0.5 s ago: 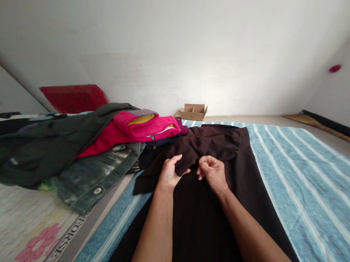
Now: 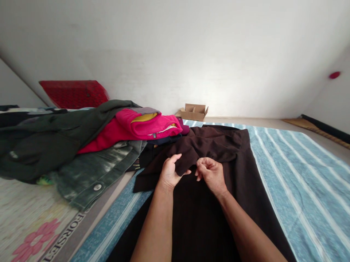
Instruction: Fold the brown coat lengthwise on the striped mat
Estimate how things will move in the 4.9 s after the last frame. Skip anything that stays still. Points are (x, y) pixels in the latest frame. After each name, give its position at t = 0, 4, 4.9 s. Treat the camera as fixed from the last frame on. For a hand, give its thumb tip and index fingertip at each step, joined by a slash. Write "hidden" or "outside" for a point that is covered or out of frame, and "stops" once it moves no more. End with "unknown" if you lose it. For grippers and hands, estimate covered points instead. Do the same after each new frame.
dark brown coat: (202, 187) (204, 173) (204, 169)
left hand: (181, 155)/(184, 155) (180, 164)/(180, 164) (186, 162)/(183, 163)
right hand: (196, 162)/(196, 167) (296, 151)/(292, 157) (210, 150)/(207, 152)

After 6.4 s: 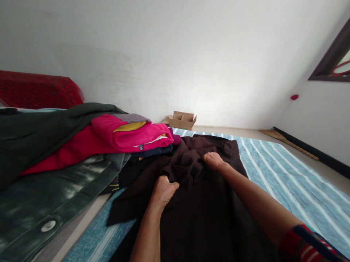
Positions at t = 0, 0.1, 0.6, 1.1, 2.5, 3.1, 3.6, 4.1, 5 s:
left hand: (178, 184)/(177, 183) (178, 184)/(177, 182) (178, 185)/(177, 180) (179, 185)/(178, 182) (179, 183)/(178, 181) (202, 167)/(205, 160) (205, 186)/(207, 170) (207, 186)/(208, 173) (208, 186)/(208, 174)
right hand: (207, 162)/(205, 164) (209, 160)/(207, 162) (211, 153)/(209, 155) (209, 154)/(207, 154) (211, 172)/(211, 175) (211, 176)/(210, 178) (214, 168)/(210, 169) (210, 160)/(208, 162) (208, 162)/(207, 164)

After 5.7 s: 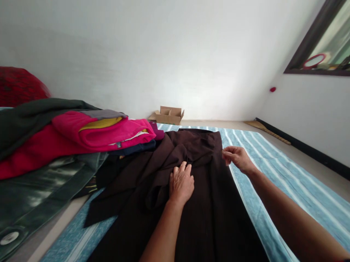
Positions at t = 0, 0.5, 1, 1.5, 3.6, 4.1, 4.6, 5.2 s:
dark brown coat: (185, 179) (188, 185) (185, 188) (182, 187) (183, 187) (184, 189) (178, 186) (179, 185)
left hand: (191, 177)/(191, 167) (193, 174)/(193, 164) (192, 178)/(192, 168) (193, 182)/(188, 168) (193, 181)/(193, 171) (192, 179)/(193, 175) (138, 166)/(138, 159) (144, 172)/(140, 164)

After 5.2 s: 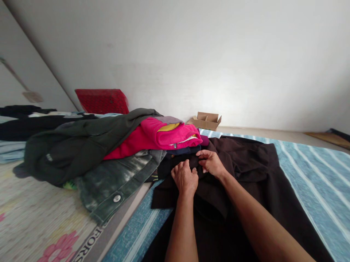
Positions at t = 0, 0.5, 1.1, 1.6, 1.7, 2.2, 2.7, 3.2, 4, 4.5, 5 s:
left hand: (193, 169)/(189, 161) (193, 166)/(194, 166) (193, 166)/(196, 165) (193, 167)/(197, 165) (193, 167)/(196, 165) (193, 165)/(194, 161) (194, 165)/(194, 160) (194, 164)/(196, 164) (194, 164)/(196, 165) (195, 163)/(197, 161) (196, 164)/(199, 162)
right hand: (199, 163)/(197, 156) (197, 163)/(198, 161) (197, 162)/(194, 164) (199, 162)/(196, 166) (199, 162)/(196, 166) (213, 157)/(214, 159) (204, 164)/(205, 167) (199, 165)/(199, 168) stops

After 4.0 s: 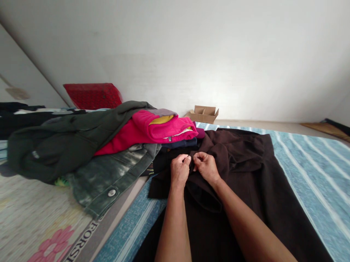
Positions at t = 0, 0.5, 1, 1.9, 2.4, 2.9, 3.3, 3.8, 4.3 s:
dark brown coat: (223, 183) (224, 183) (224, 183) (228, 171) (228, 171) (228, 171) (226, 189) (225, 201) (222, 200)
left hand: (189, 157)/(191, 158) (190, 156)/(192, 154) (191, 157)/(193, 155) (181, 150)/(180, 149) unknown
right hand: (193, 158)/(193, 160) (194, 155)/(195, 158) (195, 157)/(195, 159) (310, 149)/(308, 152) outside outside outside (290, 227)/(282, 230) (282, 220)/(275, 225)

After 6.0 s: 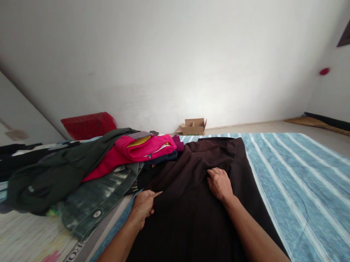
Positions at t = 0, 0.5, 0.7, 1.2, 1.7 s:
left hand: (164, 190)/(157, 200) (161, 193)/(158, 197) (161, 190)/(155, 192) (149, 176)/(143, 171) (156, 176)/(155, 176)

